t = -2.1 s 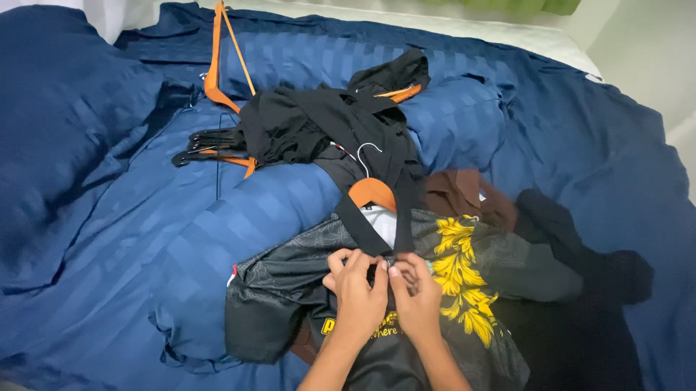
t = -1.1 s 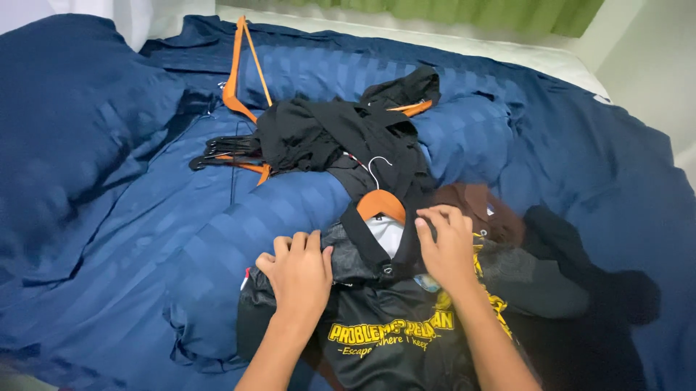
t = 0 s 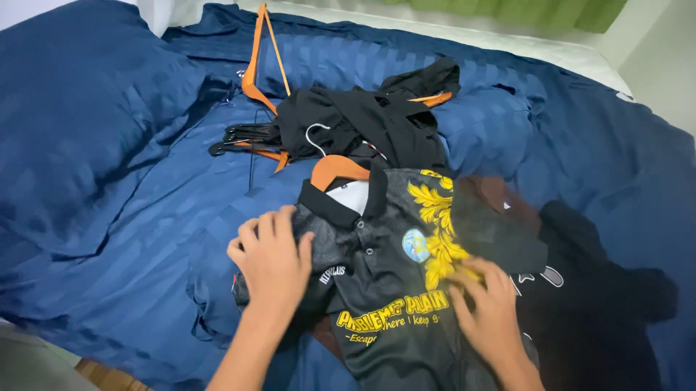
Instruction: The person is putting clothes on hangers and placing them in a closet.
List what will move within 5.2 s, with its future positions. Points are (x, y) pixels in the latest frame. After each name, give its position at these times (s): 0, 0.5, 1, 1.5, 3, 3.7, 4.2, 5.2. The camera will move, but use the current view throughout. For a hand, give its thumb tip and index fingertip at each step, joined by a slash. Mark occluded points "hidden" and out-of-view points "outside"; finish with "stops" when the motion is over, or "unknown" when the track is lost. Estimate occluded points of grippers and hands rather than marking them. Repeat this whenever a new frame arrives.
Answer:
black polo shirt with yellow print: (386, 288) (391, 286) (394, 295) (396, 292) (392, 295) (399, 301) stops
wooden hanger with metal hook: (337, 167) (341, 172) (341, 188) stops
left hand: (309, 237)/(291, 212) (378, 330)/(386, 317) (399, 375)/(397, 331) (364, 294)/(369, 285) (497, 355)/(505, 336) (505, 360)/(506, 345) (516, 365)/(529, 339) (497, 319)/(503, 303)
right hand: (450, 289)/(454, 274) (447, 385)/(451, 377) (488, 378)/(497, 380) outside/(539, 390) outside/(527, 376) outside (585, 386)/(588, 380) (576, 360)/(601, 346)

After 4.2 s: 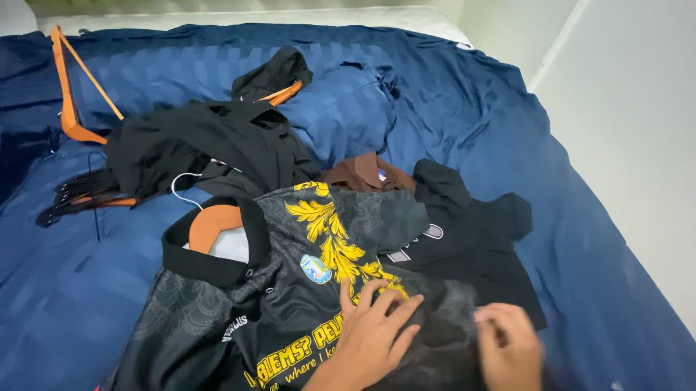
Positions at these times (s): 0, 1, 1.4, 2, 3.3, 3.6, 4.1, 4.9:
black polo shirt with yellow print: (304, 315) (299, 319) (304, 319) (301, 320) (304, 311) (316, 320) (320, 317) (325, 312)
left hand: (416, 334)/(420, 304) (391, 296)/(392, 278) (382, 287)/(383, 275) (386, 287)/(386, 271) (404, 275)/(401, 269) (412, 285)/(415, 273) (438, 303)/(433, 298) (457, 332)/(451, 324)
right hand: (486, 319)/(486, 313) (465, 305)/(480, 283) (442, 303)/(451, 291) (446, 294)/(453, 285) (509, 304)/(514, 298) (518, 319)/(527, 330) (537, 338)/(536, 336) (554, 336)/(546, 337)

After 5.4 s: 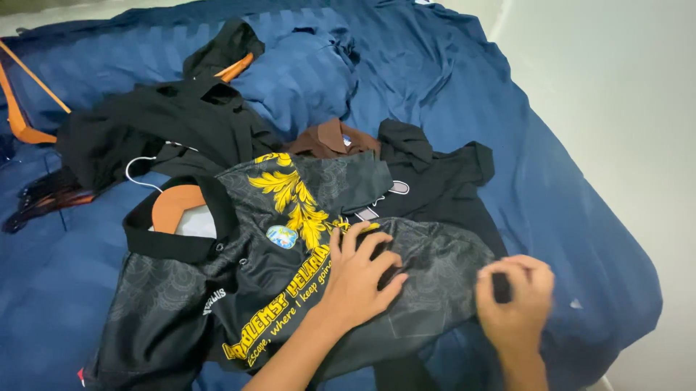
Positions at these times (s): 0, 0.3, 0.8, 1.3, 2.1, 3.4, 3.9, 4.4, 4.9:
black polo shirt with yellow print: (296, 272) (291, 279) (269, 289) (260, 289) (261, 286) (268, 279) (270, 287) (259, 317) (270, 350)
left hand: (402, 279)/(395, 267) (360, 302)/(346, 284) (325, 327)/(313, 311) (286, 341)/(274, 328) (287, 349)/(269, 331) (282, 335)/(274, 328) (289, 348)/(276, 345) outside outside
right hand: (483, 273)/(491, 270) (390, 305)/(386, 277) (352, 305)/(351, 285) (331, 309)/(328, 294) (316, 297)/(319, 290) (315, 325)/(316, 316) (317, 340)/(319, 317) outside outside

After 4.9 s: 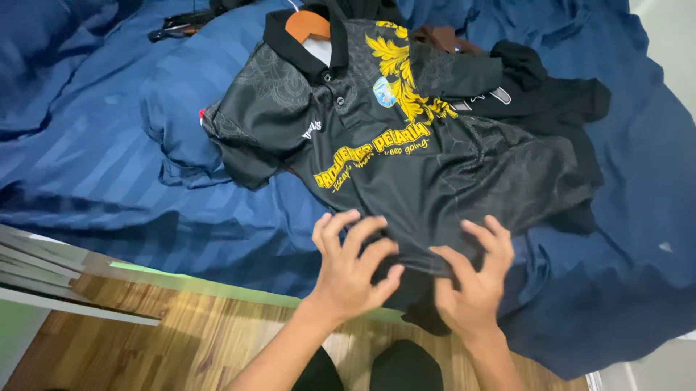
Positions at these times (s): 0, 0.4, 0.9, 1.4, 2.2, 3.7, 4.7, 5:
black polo shirt with yellow print: (381, 139) (384, 139) (386, 142) (392, 147) (391, 147) (390, 154) (366, 142) (345, 134)
left hand: (399, 267)/(393, 253) (395, 258)/(395, 239) (390, 262)/(392, 238) (379, 258)/(397, 232) (413, 231)/(414, 217) (417, 207)/(422, 185) (228, 174)/(220, 164) (233, 176)/(215, 158)
right hand: (442, 263)/(437, 249) (471, 257)/(487, 263) (447, 255)/(455, 245) (467, 294)/(488, 268) (509, 222)/(512, 218) (560, 224)/(588, 214) (262, 180)/(266, 160) (262, 158)/(262, 142)

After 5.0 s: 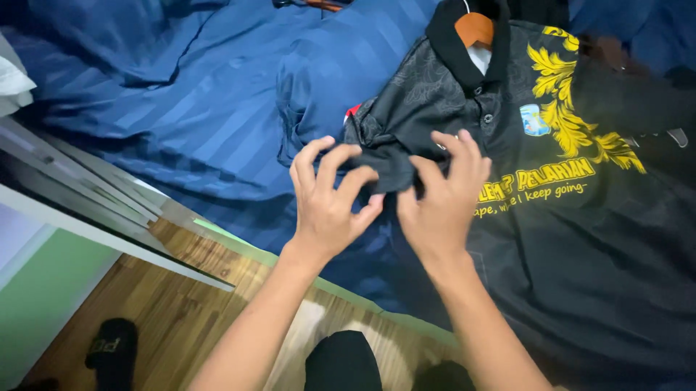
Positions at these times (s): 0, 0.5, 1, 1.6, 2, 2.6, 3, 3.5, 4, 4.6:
black polo shirt with yellow print: (533, 187) (530, 202) (534, 199) (530, 203) (530, 200) (524, 202) (527, 206) (532, 210) (549, 216) (531, 215)
wooden hanger with metal hook: (474, 28) (474, 28) (474, 28) (474, 28) (474, 28) (474, 28) (474, 28) (474, 28) (474, 28) (486, 78)
left hand: (376, 195)/(369, 175) (336, 222)/(336, 207) (340, 237)/(341, 218) (348, 211)/(346, 206) (404, 243)/(402, 239) (397, 258)/(388, 256) (401, 254)/(399, 250) (437, 250)/(441, 223) (493, 229)/(516, 210) (573, 197)/(584, 183)
right hand: (406, 180)/(414, 164) (437, 235)/(442, 221) (424, 233)/(429, 226) (436, 199)/(443, 197) (439, 197)/(443, 192) (438, 230)/(432, 224) (420, 238)/(420, 225) (494, 234)/(508, 203) (563, 238)/(566, 220) (656, 223)/(670, 211)

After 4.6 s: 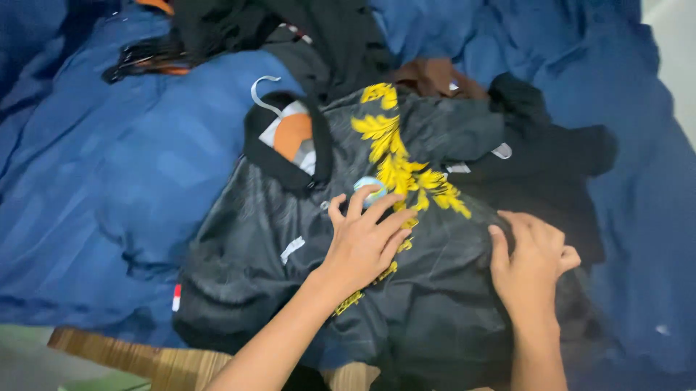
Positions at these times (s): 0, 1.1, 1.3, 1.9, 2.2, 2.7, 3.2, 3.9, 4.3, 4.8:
black polo shirt with yellow print: (381, 255) (372, 217) (371, 214) (371, 217) (375, 213) (376, 210) (380, 213) (374, 222) stops
wooden hanger with metal hook: (291, 133) (302, 107) stops
left hand: (405, 234)/(411, 218) (409, 220)/(400, 174) (408, 218)/(398, 173) (374, 139)/(359, 99) (371, 140)/(363, 107) (374, 140)/(374, 111) (374, 142)/(376, 110) (297, 166)/(281, 130) (303, 173)/(284, 144) (305, 175)/(280, 151)
right hand: (492, 231)/(501, 216) (417, 207)/(421, 177) (418, 204)/(421, 174) (410, 148)/(433, 122) (431, 136)/(447, 116) (448, 105)/(447, 92) (458, 97)/(461, 96) (384, 156)/(397, 121) (387, 154)/(402, 121) (389, 153)/(405, 128)

